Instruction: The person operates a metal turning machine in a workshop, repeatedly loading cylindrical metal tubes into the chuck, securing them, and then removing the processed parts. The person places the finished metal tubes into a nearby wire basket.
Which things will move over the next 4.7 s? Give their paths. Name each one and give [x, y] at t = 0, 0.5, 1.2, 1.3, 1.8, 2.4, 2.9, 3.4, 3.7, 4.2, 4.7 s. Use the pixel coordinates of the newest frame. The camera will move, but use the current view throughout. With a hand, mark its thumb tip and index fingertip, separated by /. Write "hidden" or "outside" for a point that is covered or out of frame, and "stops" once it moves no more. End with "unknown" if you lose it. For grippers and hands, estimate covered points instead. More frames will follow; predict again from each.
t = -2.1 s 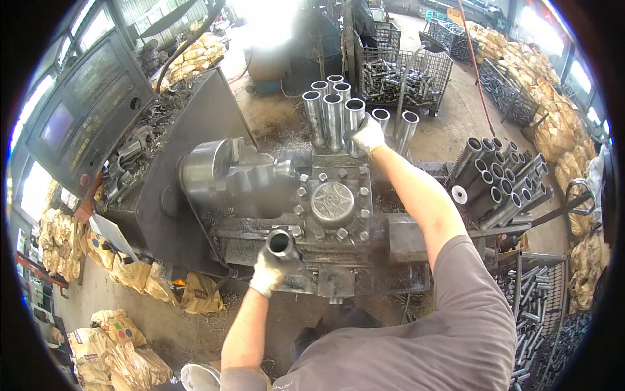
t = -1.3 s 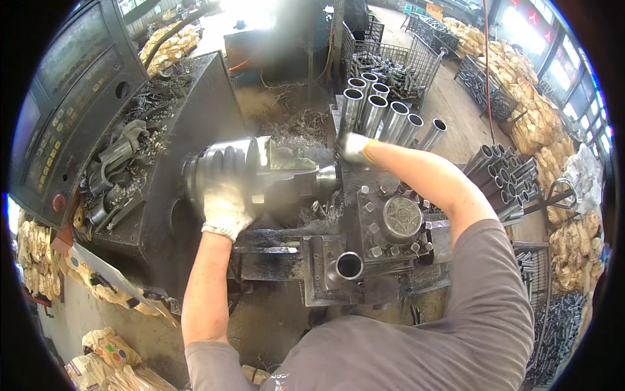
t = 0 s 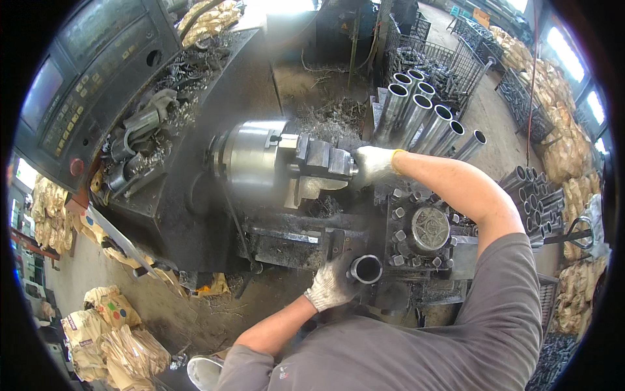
steel tube: [363, 272] [314, 249] [354, 261] [359, 257] [356, 254] [356, 254] [349, 253] [278, 267] [327, 263] [375, 153] [344, 165]
steel tube: [352, 166] [349, 171] [351, 166] [355, 165] [384, 178] [345, 309] [411, 295] [416, 303] stops
split steel sleeve half: hidden hidden hidden hidden [384, 181] [310, 303] [291, 290] [269, 274] [318, 269] [379, 164] hidden
split steel sleeve half: hidden hidden hidden hidden [393, 165] [340, 292] [345, 295] [332, 279] [334, 276] [384, 149] hidden
left hand: [365, 283]/[355, 249] [341, 244]/[327, 225] [364, 269]/[352, 246] [369, 268]/[356, 243] [322, 300]/[324, 269] [293, 282]/[316, 279] [366, 271]/[353, 237] [246, 247]/[281, 243] [287, 262]/[316, 241] [297, 242]/[301, 237] [188, 294]/[203, 295]
right hand: [353, 185]/[357, 179] [351, 187]/[356, 171] [351, 189]/[352, 180] [362, 187]/[356, 170] [412, 205]/[423, 166] [340, 331]/[337, 312] [398, 305]/[408, 293] [328, 283]/[335, 271] [311, 298]/[329, 285] [409, 165]/[398, 139] [357, 188]/[349, 162]

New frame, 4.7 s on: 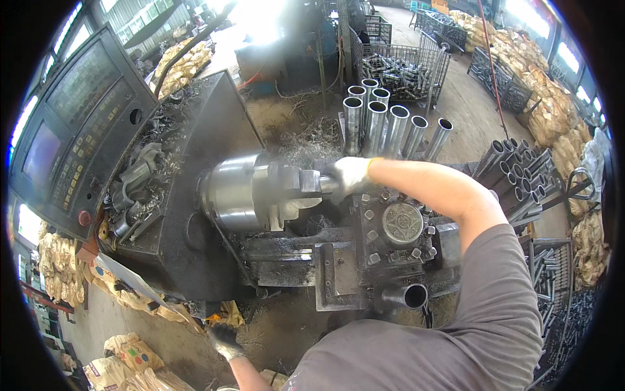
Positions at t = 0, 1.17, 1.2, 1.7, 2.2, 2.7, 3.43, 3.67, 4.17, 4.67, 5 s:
steel tube: [405, 296] [405, 296] [405, 296] [403, 290] outside hidden hidden hidden hidden hidden hidden
left hand: [203, 325]/[216, 324] [113, 188]/[94, 178] [115, 187]/[93, 178] [313, 368]/[309, 363] outside outside outside unknown
right hand: [338, 201]/[328, 178] [473, 277]/[474, 258] [472, 282]/[474, 263] [393, 298]/[396, 280] outside outside unknown

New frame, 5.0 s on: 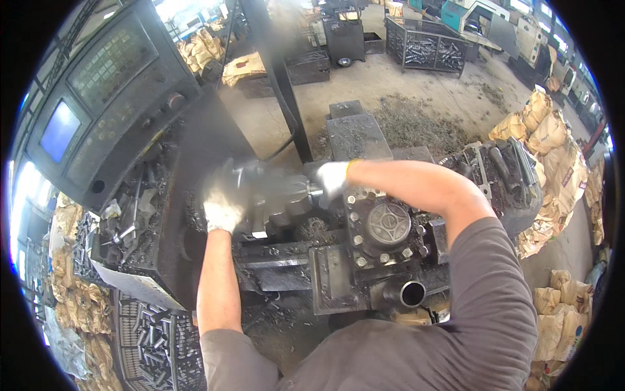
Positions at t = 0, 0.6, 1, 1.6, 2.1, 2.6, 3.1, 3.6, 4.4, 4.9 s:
steel tube: [404, 294] [404, 294] [404, 294] [404, 294] [407, 292] [275, 300] [263, 262] [318, 193] [312, 185] [315, 192]
steel tube: [314, 188] [362, 155] [308, 242] [395, 327] hidden hidden hidden hidden hidden hidden
split steel sleeve half: hidden [366, 161] [311, 243] [308, 304] [324, 315] [270, 300] [282, 269] hidden hidden hidden
split steel sleeve half: hidden [369, 149] [329, 227] [340, 291] [340, 291] [340, 279] [289, 249] hidden hidden hidden
steel lathe chuck: [246, 198] [231, 202] [235, 206] stops
left hand: [243, 185]/[231, 163] [242, 194]/[229, 169] [286, 237]/[282, 204] [300, 285]/[318, 279] [309, 293]/[331, 294] [263, 278]/[280, 277] [326, 257]/[319, 245] [218, 337]/[226, 333] [206, 329]/[217, 326] [187, 300]/[169, 296]
right hand: [327, 206]/[324, 189] [374, 173]/[373, 150] [321, 295]/[329, 258] [407, 352]/[410, 338] [401, 305]/[414, 274] [338, 286]/[340, 274] [299, 284]/[288, 232] [340, 209]/[337, 193] [323, 200]/[313, 180] [412, 201]/[401, 173]

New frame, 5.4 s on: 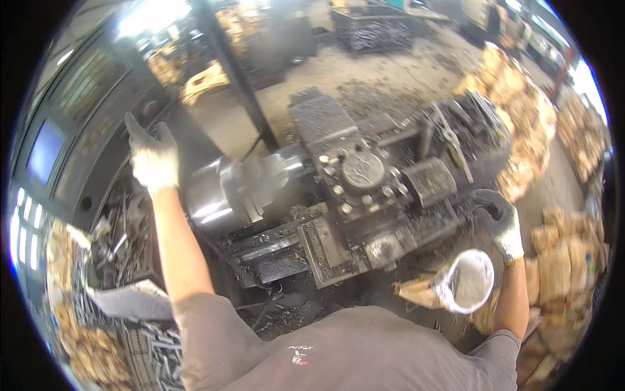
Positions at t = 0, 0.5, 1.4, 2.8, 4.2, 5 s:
left hand: [162, 124]/[134, 117] [462, 345]/[460, 341] [513, 381]/[506, 382] outside outside unknown
right hand: [478, 213]/[478, 195] outside/[478, 390] unknown

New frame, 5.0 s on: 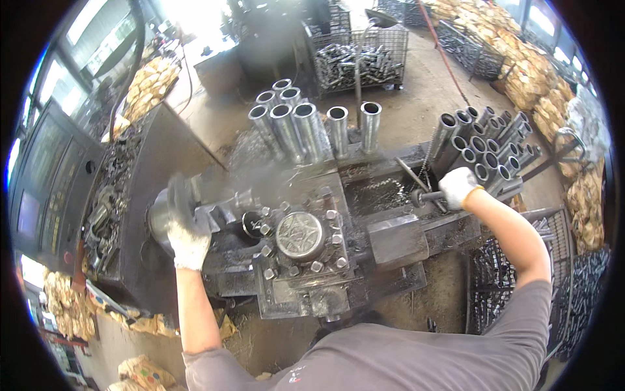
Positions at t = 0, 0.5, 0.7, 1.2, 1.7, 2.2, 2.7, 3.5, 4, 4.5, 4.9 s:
steel tube: [244, 200] [244, 200] [244, 200] [244, 200] [244, 200] [244, 200] [244, 200] [244, 200] [244, 200] [244, 200] [258, 197]
steel plug gauge with handle: [430, 196] [332, 153] [326, 155] [387, 159] [300, 161] [278, 193] [273, 191] [414, 185] [422, 192] [432, 201] [432, 201]
curled metal shaving: [254, 225] [254, 225] [256, 223] [270, 153] hidden hidden hidden hidden hidden hidden hidden
left hand: [196, 203]/[180, 174] [230, 195]/[237, 192] [262, 226]/[276, 224] [280, 159]/[276, 153] [227, 168]/[208, 156] [254, 203]/[249, 190] [249, 205]/[248, 190] [255, 251]/[253, 227] [270, 247]/[270, 239] [215, 246]/[206, 230] [184, 212]/[173, 192]
right hand: [450, 197]/[450, 194] [354, 165]/[355, 155] [348, 173]/[347, 159] [401, 184]/[402, 173] [334, 171]/[332, 162] [311, 201]/[310, 193] [307, 200]/[302, 191] [440, 184]/[440, 179] [445, 193]/[444, 193] [352, 170]/[349, 153] [277, 207]/[277, 203]

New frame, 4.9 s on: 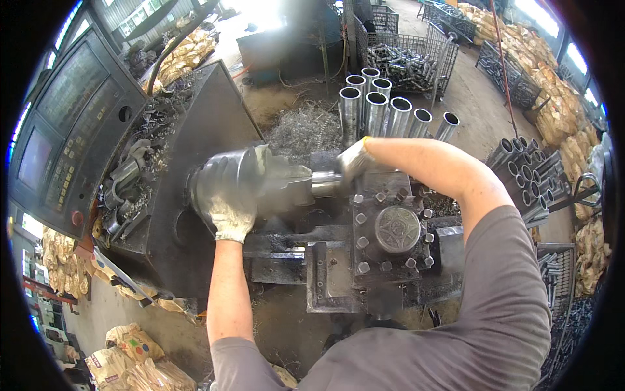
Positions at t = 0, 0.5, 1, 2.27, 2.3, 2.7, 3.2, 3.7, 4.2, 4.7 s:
steel tube: [326, 182] [396, 129] [320, 322] [387, 311] stops
steel tube: [397, 117] [397, 117] [397, 117] [397, 117] [392, 127] [347, 139] [280, 296] [267, 275] [334, 181] [327, 182]
split steel sleeve half: hidden [390, 135] [316, 317] [293, 303] [292, 301] [278, 297] [264, 292] [285, 301] hidden hidden
split steel sleeve half: hidden [400, 123] [330, 306] [329, 293] [329, 293] [329, 293] [329, 280] [292, 281] hidden hidden
left hand: [241, 184]/[233, 159] [240, 184]/[231, 159] [317, 313]/[332, 282] [268, 296]/[291, 269] [271, 297]/[289, 267] [291, 258]/[252, 218] [238, 266]/[274, 267] [312, 245]/[320, 233] [251, 298]/[254, 296] [195, 314]/[202, 318]
right hand: [343, 196]/[339, 192] [403, 160]/[409, 127] [323, 327]/[325, 319] [411, 142]/[412, 125] [396, 121]/[399, 100] [333, 165]/[347, 145] [328, 286]/[334, 272] [296, 310]/[284, 248] [351, 198]/[346, 181] [331, 200]/[342, 193]

